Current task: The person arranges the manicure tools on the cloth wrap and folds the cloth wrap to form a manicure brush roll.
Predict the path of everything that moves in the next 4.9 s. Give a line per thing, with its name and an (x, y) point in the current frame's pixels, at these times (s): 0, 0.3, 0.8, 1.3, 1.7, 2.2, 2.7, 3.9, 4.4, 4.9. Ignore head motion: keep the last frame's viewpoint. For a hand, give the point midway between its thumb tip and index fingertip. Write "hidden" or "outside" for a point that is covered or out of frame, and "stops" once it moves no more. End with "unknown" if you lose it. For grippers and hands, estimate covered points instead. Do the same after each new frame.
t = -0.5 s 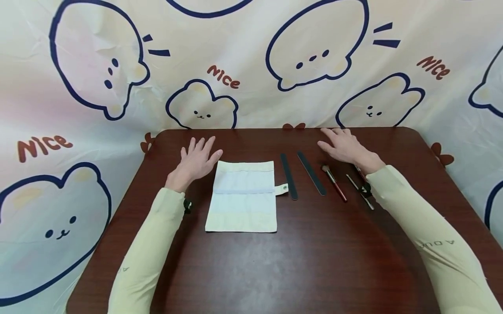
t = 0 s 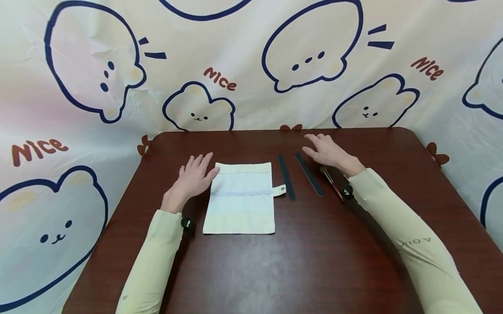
black nail file: (286, 178) (286, 178) (286, 178) (290, 178) (290, 179) (294, 185) (293, 184) (264, 164) (249, 165) (237, 163)
left hand: (210, 161) (213, 170) (211, 184) (213, 192) stops
right hand: (299, 143) (288, 147) (277, 153) (272, 160) (274, 160) (277, 162) (280, 160) (262, 137) (252, 139) (244, 140)

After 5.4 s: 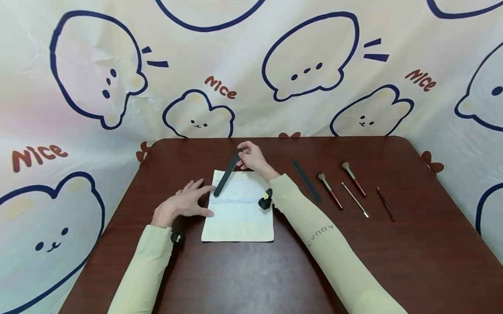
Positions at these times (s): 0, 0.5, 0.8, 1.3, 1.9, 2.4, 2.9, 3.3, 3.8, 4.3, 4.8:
black nail file: (228, 174) (224, 178) (223, 181) (218, 188) (216, 196) (216, 199) stops
right hand: (234, 150) (228, 155) (225, 158) (219, 165) (215, 171) (213, 175) (213, 178) (220, 171) (230, 174) (253, 169) (276, 166)

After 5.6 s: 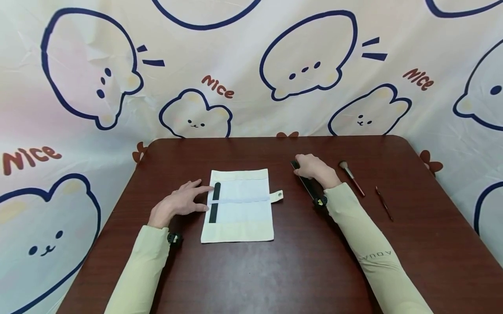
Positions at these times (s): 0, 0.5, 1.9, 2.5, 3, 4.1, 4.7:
black nail file: (305, 181) (303, 182) (284, 170) (259, 160) (247, 162) (233, 173) (229, 183)
right hand: (289, 168) (290, 171) (269, 146) (256, 137) (249, 142) (233, 153) (225, 162)

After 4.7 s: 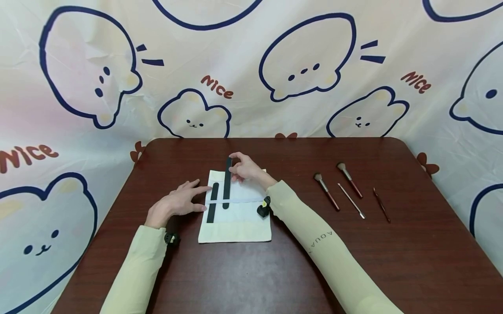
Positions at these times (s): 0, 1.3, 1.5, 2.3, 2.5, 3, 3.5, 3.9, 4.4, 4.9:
black nail file: (227, 183) (225, 198) (225, 200) stops
right hand: (224, 163) (220, 174) (220, 177) (228, 172) (232, 173) (250, 175) (272, 173) (288, 172) (307, 171) (312, 175)

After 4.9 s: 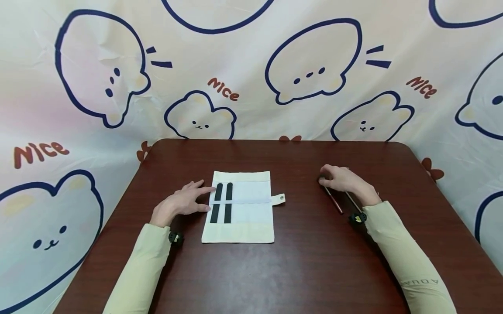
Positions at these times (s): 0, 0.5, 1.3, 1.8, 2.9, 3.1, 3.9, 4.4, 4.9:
red-handled fluffy brush: (330, 194) (330, 194) (317, 186) (299, 181) (264, 176) (257, 177) (244, 180) (241, 189) (240, 198)
right hand: (315, 177) (314, 181) (304, 171) (287, 163) (256, 158) (250, 160) (238, 166) (235, 172) (233, 181)

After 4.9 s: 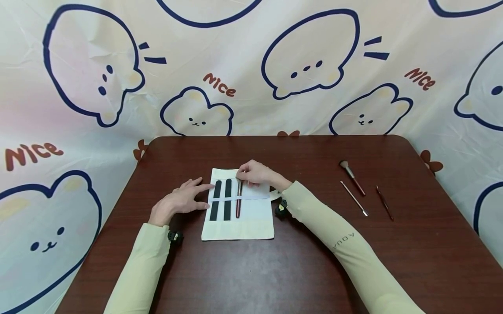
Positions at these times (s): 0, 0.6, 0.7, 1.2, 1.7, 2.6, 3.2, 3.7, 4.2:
red-handled fluffy brush: (239, 195) (238, 204) stops
right hand: (231, 177) (229, 189) (229, 191) (230, 192) (235, 185) (272, 166) (305, 161) (326, 156) (336, 157)

